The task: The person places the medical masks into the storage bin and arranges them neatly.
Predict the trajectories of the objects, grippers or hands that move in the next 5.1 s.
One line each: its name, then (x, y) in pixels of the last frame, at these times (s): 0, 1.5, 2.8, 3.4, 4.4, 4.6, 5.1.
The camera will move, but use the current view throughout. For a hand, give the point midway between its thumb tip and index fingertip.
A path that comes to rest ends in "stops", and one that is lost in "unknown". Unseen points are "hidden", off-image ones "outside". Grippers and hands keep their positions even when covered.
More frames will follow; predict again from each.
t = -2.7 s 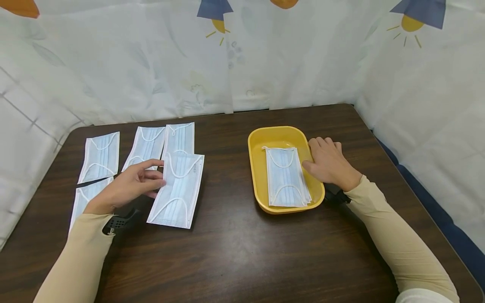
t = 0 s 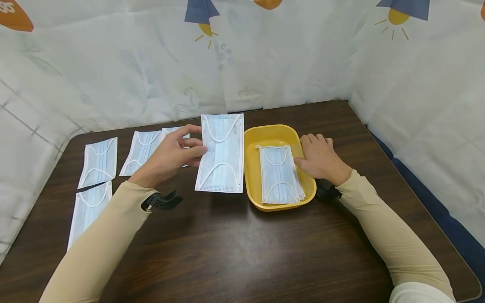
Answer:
light blue medical mask: (222, 152) (262, 161) (279, 165) (283, 165) (280, 171) stops
left hand: (198, 142) (240, 149) (259, 152) (265, 148) (262, 141) (255, 139) (241, 139)

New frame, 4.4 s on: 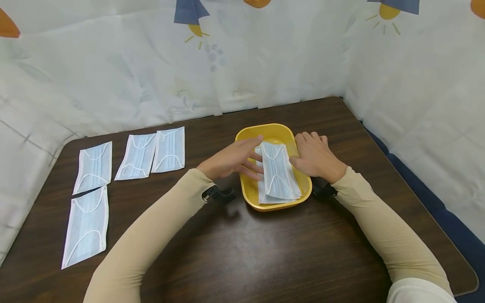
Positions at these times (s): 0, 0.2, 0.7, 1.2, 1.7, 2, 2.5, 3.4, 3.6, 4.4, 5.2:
left hand: (256, 141) (249, 139) (234, 139) (203, 136) (164, 141) (136, 147) (89, 157) (58, 168) (56, 174) (56, 196) (58, 203)

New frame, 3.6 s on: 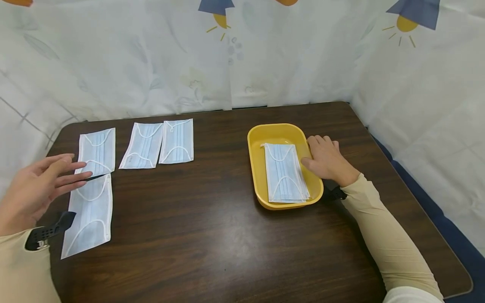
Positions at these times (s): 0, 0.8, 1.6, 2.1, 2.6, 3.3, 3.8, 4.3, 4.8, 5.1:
light blue medical mask: (89, 213) (89, 213) (90, 213) (91, 213) (89, 210) (86, 205) (85, 199) (85, 194) (94, 186) (98, 183)
left hand: (61, 160) (56, 183) (57, 191) (57, 196) unknown

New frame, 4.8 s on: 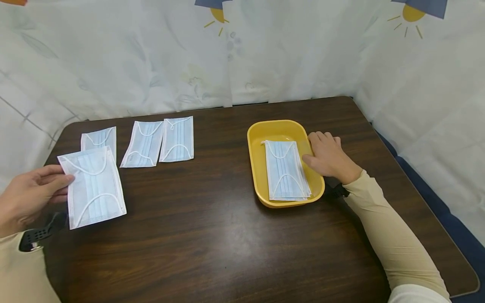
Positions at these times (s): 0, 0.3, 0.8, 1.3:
light blue medical mask: (94, 186) (97, 182) (107, 179) (121, 177)
left hand: (58, 175) (67, 172) (77, 167) (86, 163)

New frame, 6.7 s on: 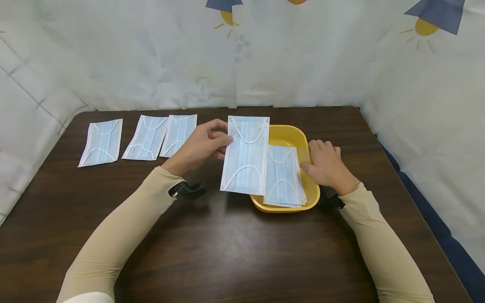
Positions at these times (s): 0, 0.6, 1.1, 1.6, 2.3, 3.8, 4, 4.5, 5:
light blue medical mask: hidden (263, 156) (274, 158) (282, 163) (285, 167) (287, 168) (281, 172) stops

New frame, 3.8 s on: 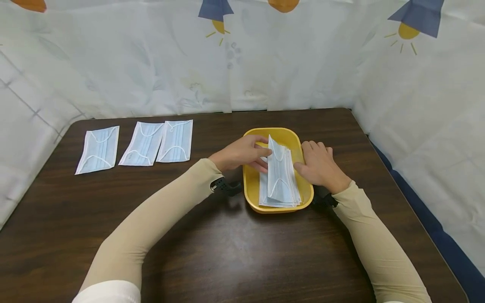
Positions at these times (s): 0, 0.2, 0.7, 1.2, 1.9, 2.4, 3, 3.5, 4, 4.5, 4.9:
left hand: (264, 148) (258, 147) (242, 141) (217, 133) (182, 121) (161, 117) (146, 124) (145, 128) (153, 135) (160, 139) (157, 141)

